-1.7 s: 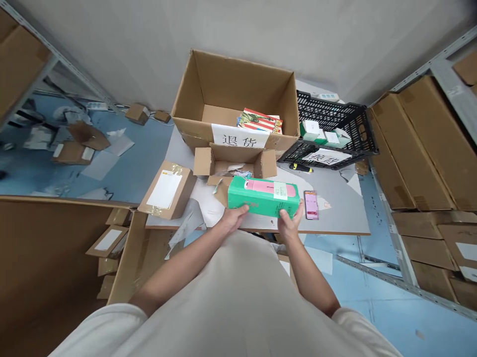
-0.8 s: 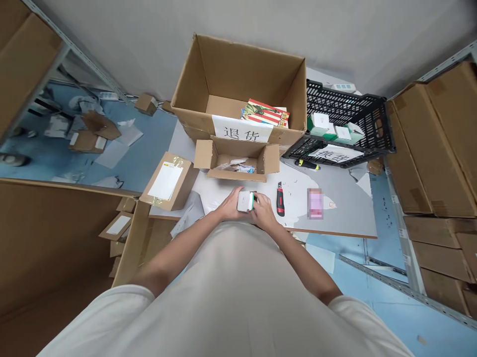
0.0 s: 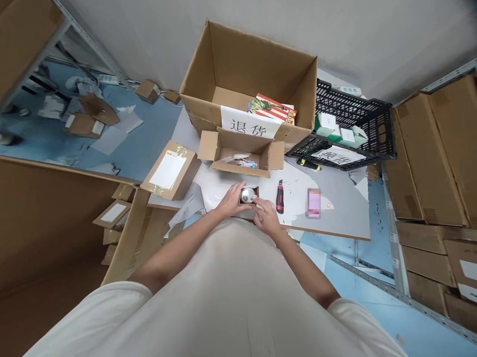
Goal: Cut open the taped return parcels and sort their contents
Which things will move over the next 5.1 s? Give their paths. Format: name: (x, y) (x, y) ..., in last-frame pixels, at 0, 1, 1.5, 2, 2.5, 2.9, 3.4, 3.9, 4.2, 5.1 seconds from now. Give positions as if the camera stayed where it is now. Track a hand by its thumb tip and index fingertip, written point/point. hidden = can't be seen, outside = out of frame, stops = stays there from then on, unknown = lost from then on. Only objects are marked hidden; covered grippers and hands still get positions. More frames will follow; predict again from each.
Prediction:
pink thermos bottle: (247, 195) (260, 187) (273, 164) (277, 170) (281, 172) (282, 172) (278, 177) (280, 179) (282, 180) (292, 180)
left hand: (251, 210)/(246, 182) (252, 208)/(247, 181) (261, 197)/(255, 174) (262, 197)/(265, 184) (255, 193)/(267, 188) (268, 211)/(257, 186) (247, 191)/(266, 194) (249, 199)/(261, 193) (253, 199)/(263, 194) (243, 221)/(238, 221)
right hand: (256, 211)/(250, 206) (267, 185)/(273, 175) (305, 141)/(298, 137) (297, 146)/(295, 138) (310, 152)/(307, 141) (307, 154)/(306, 141) (310, 157)/(304, 146) (325, 164)/(304, 146) (313, 159)/(303, 150) (313, 179)/(321, 170)

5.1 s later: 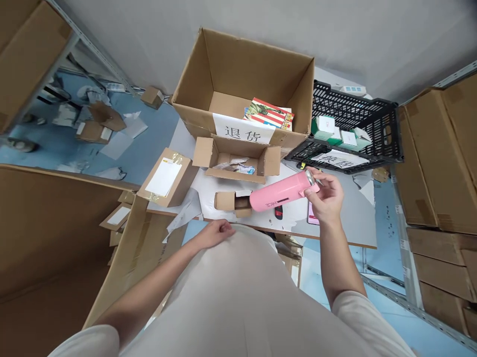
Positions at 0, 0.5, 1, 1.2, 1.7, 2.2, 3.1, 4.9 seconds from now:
green and white product box: (241, 205) (235, 207) (232, 207) (234, 209) (236, 204) (236, 202) (238, 209) (442, 134)
pink thermos bottle: (283, 190) (252, 202) (241, 202) (243, 201) hidden hidden hidden hidden
left hand: (236, 231)/(232, 230) (240, 208)/(235, 191) (244, 212)/(238, 195) (245, 213)/(239, 195) (239, 215)/(232, 189) (239, 214)/(236, 191) (237, 203)/(240, 197) (235, 183)/(232, 180)
right hand: (304, 191)/(313, 180) (261, 213)/(268, 201) (239, 206)/(242, 202) (239, 210)/(242, 205) (243, 212)/(249, 194) (241, 211)/(237, 210) (245, 214)/(248, 190) (449, 135)/outside

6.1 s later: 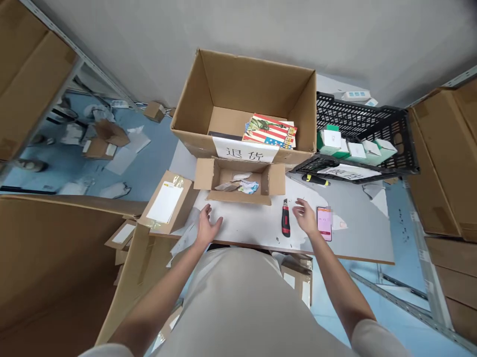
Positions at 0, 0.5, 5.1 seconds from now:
small open cardboard box: (240, 181) (238, 205) hidden
taped parcel with white label: (168, 202) (168, 202) (241, 211)
right hand: (294, 206)/(295, 200) (259, 225)/(263, 216) (264, 229)/(267, 221)

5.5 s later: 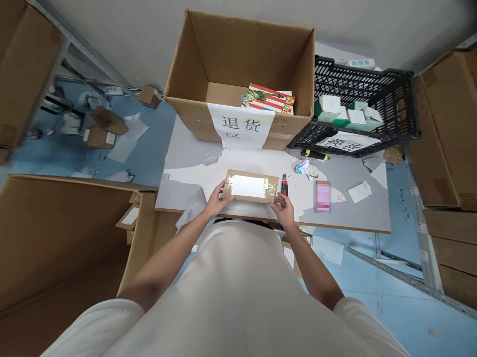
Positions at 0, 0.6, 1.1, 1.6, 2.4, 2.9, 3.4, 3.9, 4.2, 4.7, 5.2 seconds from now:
red and black utility knife: (285, 186) (285, 186) (285, 186) (285, 186) (285, 186) (285, 186) (285, 186) (285, 186) (285, 186) (285, 189) (283, 166)
left hand: (234, 197)/(225, 181) (232, 197)/(230, 192) (230, 189)/(228, 193) (229, 208)/(227, 195) (223, 185)/(225, 191) (226, 192)/(228, 189) (223, 188)/(227, 190) (230, 203)/(228, 195) (227, 187)/(225, 192) (227, 188)/(225, 188) (235, 200)/(241, 194)
right hand: (271, 204)/(276, 194) (267, 203)/(268, 189) (270, 188)/(267, 192) (267, 209)/(270, 193) (277, 190)/(271, 193) (271, 197)/(270, 193) (276, 191)/(270, 192) (268, 205)/(267, 199) (274, 189)/(271, 193) (281, 196)/(290, 190) (283, 181)/(284, 165)

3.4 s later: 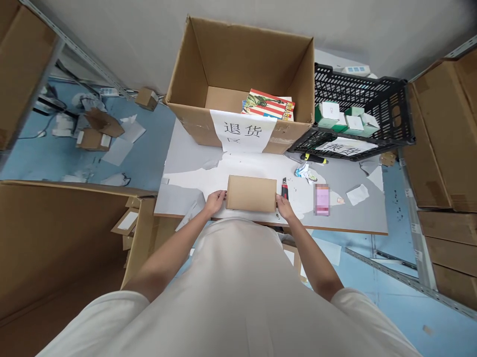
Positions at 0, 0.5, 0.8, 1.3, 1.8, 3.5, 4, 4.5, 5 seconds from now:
taped parcel with white label: (251, 193) (252, 190) (252, 189) (252, 189) (252, 189) (252, 187) (256, 188) (256, 190) (249, 176)
red and black utility knife: (285, 189) (285, 189) (285, 189) (285, 193) (285, 171) (301, 198) (291, 199) (292, 214) (293, 201)
left hand: (224, 193)/(228, 194) (232, 207)/(230, 200) (229, 191)/(227, 196) (229, 193)/(227, 193) (237, 205)/(243, 199) (242, 203)/(243, 193) (250, 204)/(251, 174) (250, 203)/(252, 174) (251, 192)/(238, 171)
right hand: (277, 195)/(271, 196) (270, 209)/(268, 203) (275, 193)/(272, 197) (281, 200)/(290, 194) (285, 186)/(286, 170) (311, 209)/(305, 196) (292, 209)/(292, 197) (295, 222)/(291, 209) (292, 209)/(291, 203)

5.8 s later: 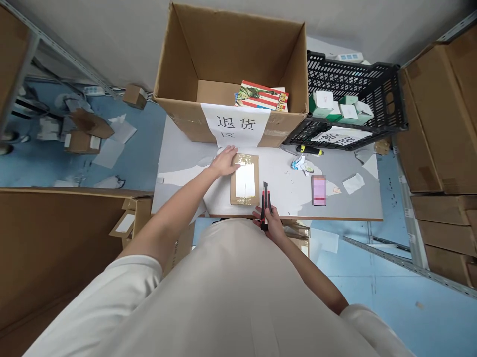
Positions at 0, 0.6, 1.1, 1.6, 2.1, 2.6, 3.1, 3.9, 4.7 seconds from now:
red and black utility knife: (265, 204) (282, 186) (278, 195) (279, 200) (277, 212) (286, 195) (271, 186) (272, 187) (268, 174)
left hand: (239, 167)/(237, 152) (231, 189)/(222, 171) (242, 199)/(240, 170) (240, 199)/(241, 171) (241, 200)/(241, 172) (242, 202)/(239, 174) (224, 196)/(220, 189) (222, 200)/(222, 191) (235, 198)/(240, 194)
right hand: (266, 205)/(266, 205) (281, 193)/(283, 187) (279, 202)/(280, 191) (281, 209)/(280, 196) (279, 221)/(279, 207) (281, 206)/(286, 195) (262, 199)/(269, 192) (268, 194)/(271, 190) (265, 184)/(266, 174)

